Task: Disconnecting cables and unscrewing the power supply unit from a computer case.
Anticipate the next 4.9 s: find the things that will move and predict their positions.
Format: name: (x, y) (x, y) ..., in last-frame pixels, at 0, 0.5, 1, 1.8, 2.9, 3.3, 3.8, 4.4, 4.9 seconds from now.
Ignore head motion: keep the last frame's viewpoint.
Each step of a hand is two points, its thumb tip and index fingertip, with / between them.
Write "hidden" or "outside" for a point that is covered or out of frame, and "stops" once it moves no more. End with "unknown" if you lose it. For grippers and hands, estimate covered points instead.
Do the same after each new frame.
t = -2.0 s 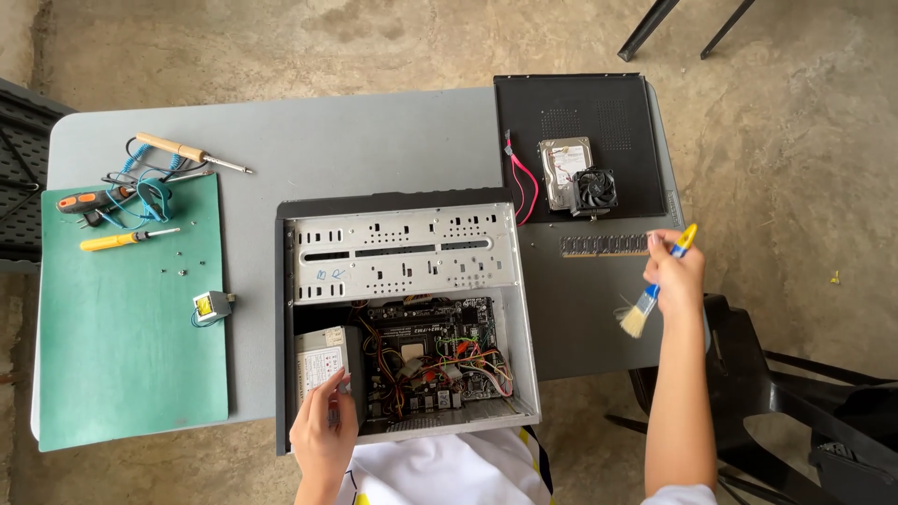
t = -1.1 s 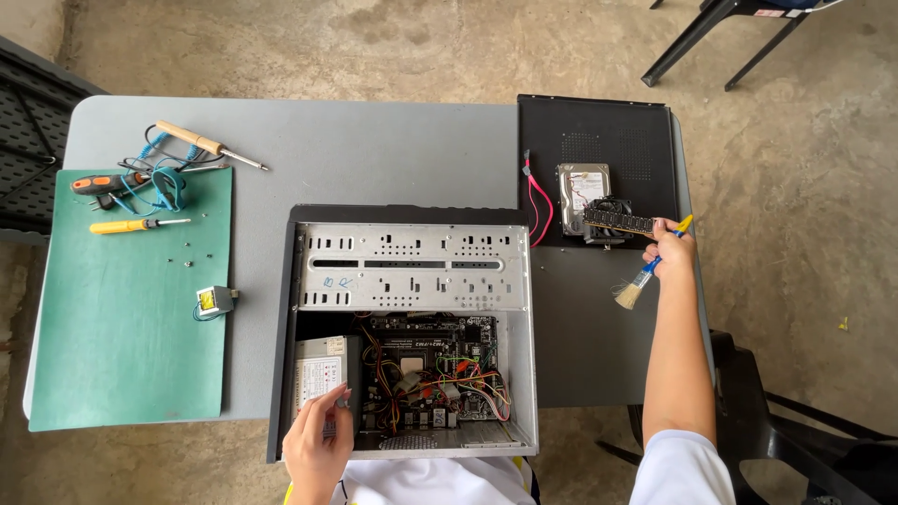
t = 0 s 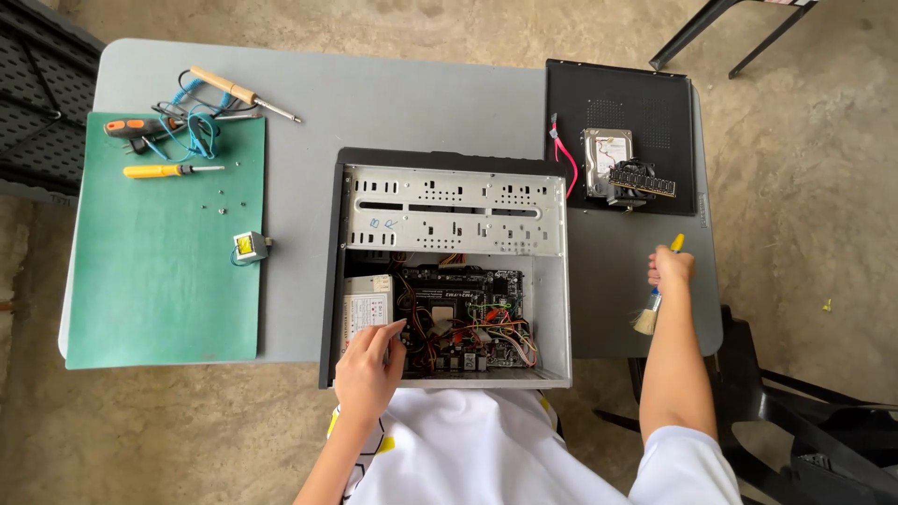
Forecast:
blue and yellow paintbrush: (659, 285) (583, 302) (568, 293) stops
bundle of multicolored power wires: (480, 330) (480, 330) (480, 330) (480, 327) (474, 310) (498, 310) (495, 310) (494, 308) (472, 307)
left hand: (390, 338)/(402, 324) (390, 343)/(402, 332) (392, 344)/(401, 334) (393, 345)/(401, 336) (365, 335)/(367, 312) (339, 349)/(329, 332) (359, 347)/(353, 329) (369, 341)/(371, 328) (362, 349)/(367, 334)
right hand: (660, 253)/(651, 258) (581, 270)/(598, 264) (574, 291)/(595, 281) (477, 342)/(469, 325) (476, 296)/(461, 287) (430, 347)/(427, 343) (428, 345)/(422, 342) (422, 349)/(426, 345) (599, 294)/(602, 290)

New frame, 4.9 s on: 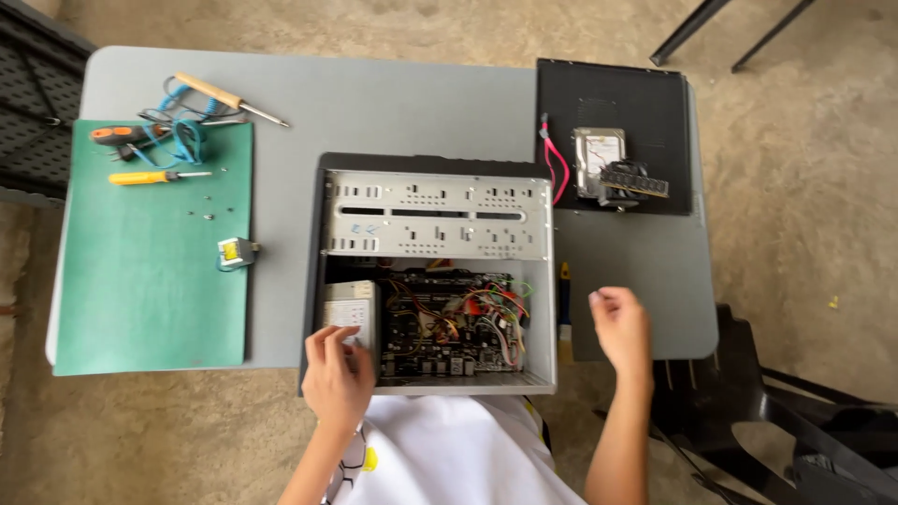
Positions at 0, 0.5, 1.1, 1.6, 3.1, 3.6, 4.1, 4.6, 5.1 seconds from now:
open computer case: (432, 275) (432, 275) (401, 290) (405, 276) (410, 254) (410, 252) (400, 246) (397, 245) (397, 224)
long orange and black screwdriver: hidden hidden (591, 348) (572, 308) (506, 426) (461, 341) (494, 392) (458, 330) (488, 290)
left hand: (349, 345)/(354, 330) (357, 328)/(361, 313) (309, 278)/(305, 266) (303, 275)/(318, 257) (364, 275)/(344, 294) (365, 278)/(344, 289) (360, 272)/(342, 286) (356, 273)/(339, 286) (362, 254)/(346, 271)
right hand: (595, 296)/(599, 293) (543, 305)/(547, 299) (549, 346)/(555, 367) (546, 347)/(555, 346) (487, 445)/(501, 460) (451, 351)/(465, 346) (471, 407)/(481, 409) (448, 357)/(463, 333) (468, 310)/(482, 302)

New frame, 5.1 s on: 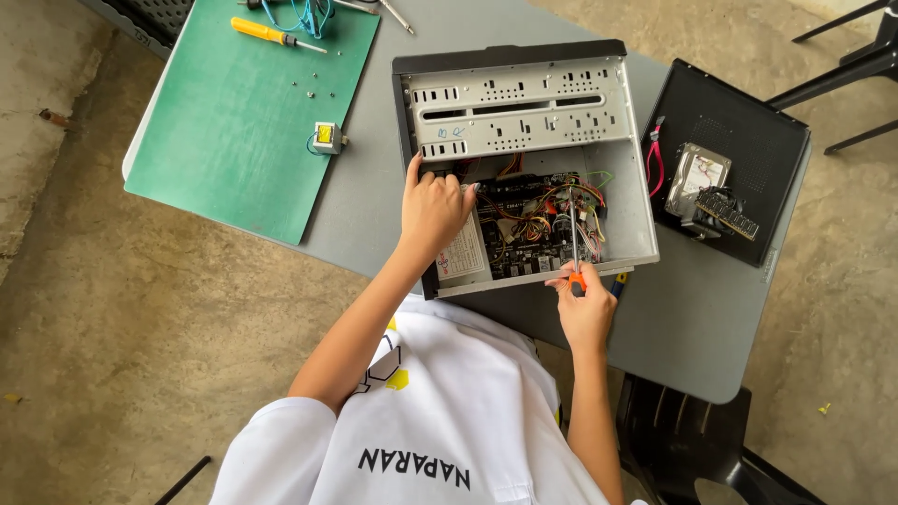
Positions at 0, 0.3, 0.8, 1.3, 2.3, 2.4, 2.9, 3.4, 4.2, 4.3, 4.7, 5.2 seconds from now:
long orange and black screwdriver: (575, 262) (600, 264) (532, 366) (530, 364) (536, 376) (535, 374) (542, 375) stops
left hand: (476, 186)/(450, 198) (482, 184)/(454, 199) (482, 184)/(456, 202) (482, 186)/(455, 204) (489, 191)/(465, 208) stops
right hand: (548, 274)/(566, 272) (563, 276)/(593, 264) (538, 386)/(526, 375) (533, 383)/(521, 376) (536, 397)/(536, 401) (527, 394)/(540, 401) (548, 394)/(534, 394) (549, 396)/(531, 402) (538, 396)/(548, 394) (533, 393)/(555, 394) (559, 393)/(539, 400) (564, 396)/(537, 404)

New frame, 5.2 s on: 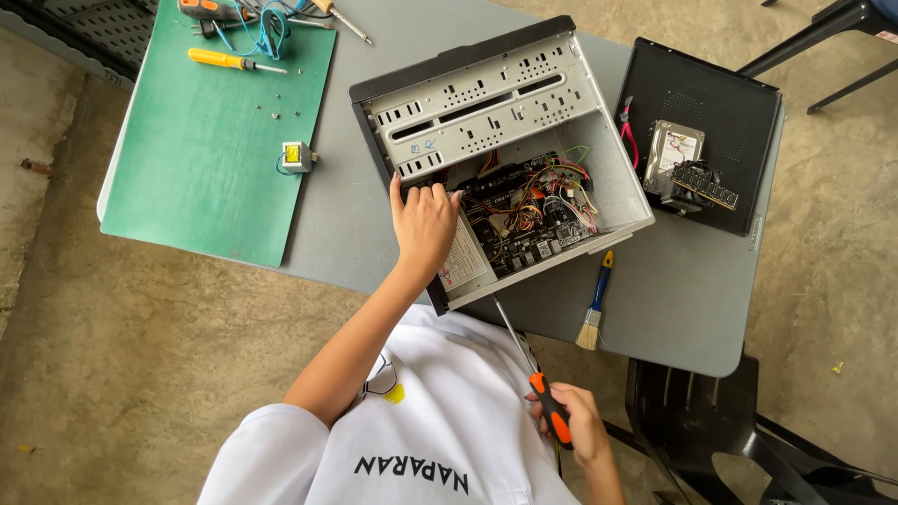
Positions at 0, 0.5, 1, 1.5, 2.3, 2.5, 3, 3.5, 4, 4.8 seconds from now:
long orange and black screwdriver: (535, 372) (538, 368) (534, 370) (532, 374) (538, 367) (542, 373) (589, 383) (598, 363) (660, 226) (649, 210)
left hand: (459, 190)/(439, 208) (451, 202)/(454, 191) (498, 312)/(501, 306) (497, 307)/(499, 299) (494, 304)/(501, 299) (493, 306)/(502, 301) (531, 370)/(531, 369) (538, 355)/(537, 357) (483, 290)/(496, 273) (467, 294)/(495, 269)
right hand: (555, 391)/(530, 401) (533, 394)/(551, 399) (539, 402)/(542, 385) (536, 407)/(531, 382) (539, 401)/(548, 372) (545, 406)/(549, 380) (545, 378)/(545, 352) (554, 357)/(549, 353) (652, 233)/(655, 236) (645, 215)/(652, 209)

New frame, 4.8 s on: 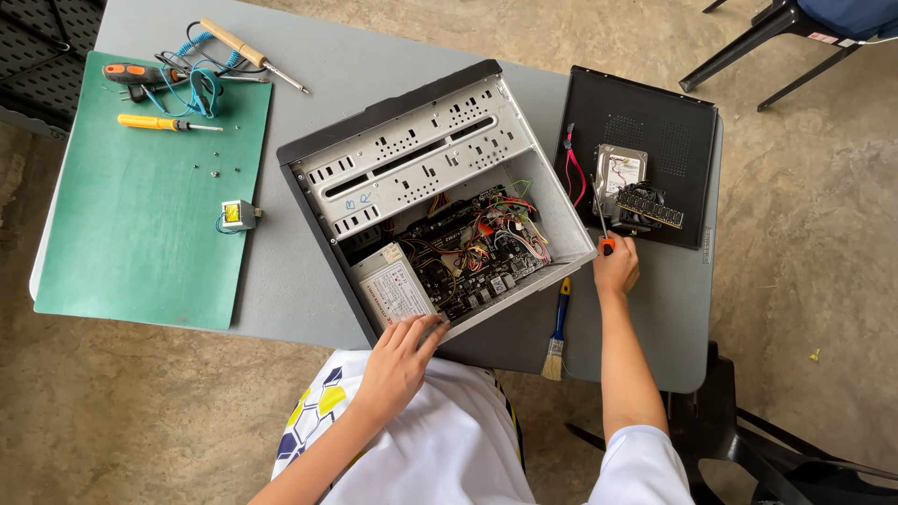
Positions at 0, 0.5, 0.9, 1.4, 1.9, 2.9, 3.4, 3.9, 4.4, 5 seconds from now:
open computer case: (436, 208) (427, 209) (409, 213) (405, 216) (402, 215) (405, 249) (404, 248) (407, 250) (406, 247) (393, 248)
long orange and black screwdriver: (605, 234) (606, 263) (601, 260) (605, 236) (614, 283) (536, 316) hidden hidden hidden hidden
left hand: (420, 349)/(446, 322) (409, 348)/(426, 331) (371, 342)/(388, 335) (363, 341)/(380, 336) (364, 342)/(378, 337) (308, 352)/(332, 353) (302, 363)/(334, 349) (318, 367)/(333, 342) (300, 359)/(305, 326) (291, 349)/(303, 325)
right hand: (601, 239)/(608, 233) (597, 269)/(603, 267) (598, 269)/(603, 261) (604, 241)/(609, 241) (610, 285)/(622, 276) (515, 327)/(518, 326) (534, 314)/(530, 307) (508, 328)/(532, 314) (529, 317)/(529, 313) (452, 260)/(444, 254)

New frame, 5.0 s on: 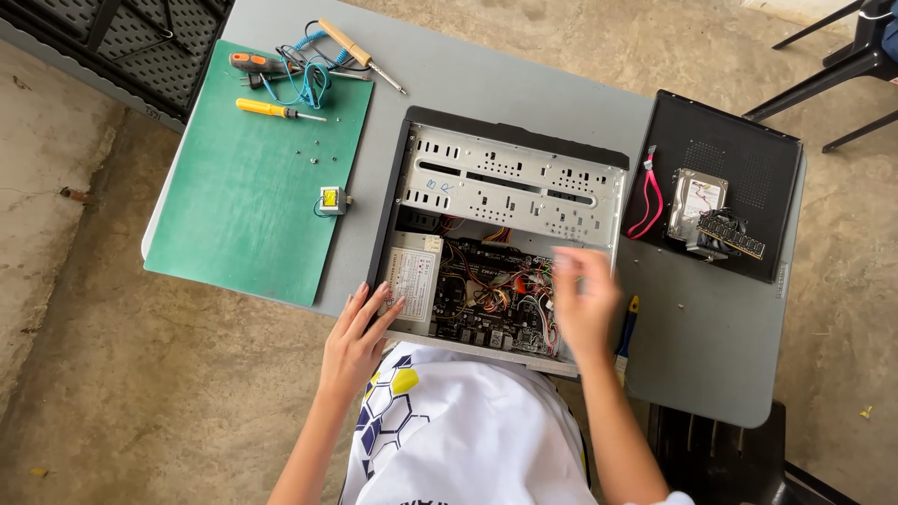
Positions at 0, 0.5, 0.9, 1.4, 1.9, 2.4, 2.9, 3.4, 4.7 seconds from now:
grey power supply unit: (411, 282) (411, 282) (410, 283) (418, 274) (421, 267) (420, 265) (418, 261) (417, 259) (447, 259)
left hand: (386, 325)/(405, 303) (390, 344)/(364, 344) (404, 336)/(386, 327) (405, 336)/(389, 324) (410, 328)/(390, 320) (409, 326)/(393, 323) (409, 326)/(387, 334) (409, 328)/(386, 336) (383, 335)/(346, 330)
right hand: (564, 256)/(557, 249) (438, 247)/(434, 226) (430, 243)/(430, 228) (440, 243)/(440, 231) (420, 336)/(443, 223) (419, 328)/(441, 221) (411, 326)/(429, 216) (406, 318)/(417, 225) (455, 311)/(481, 213)

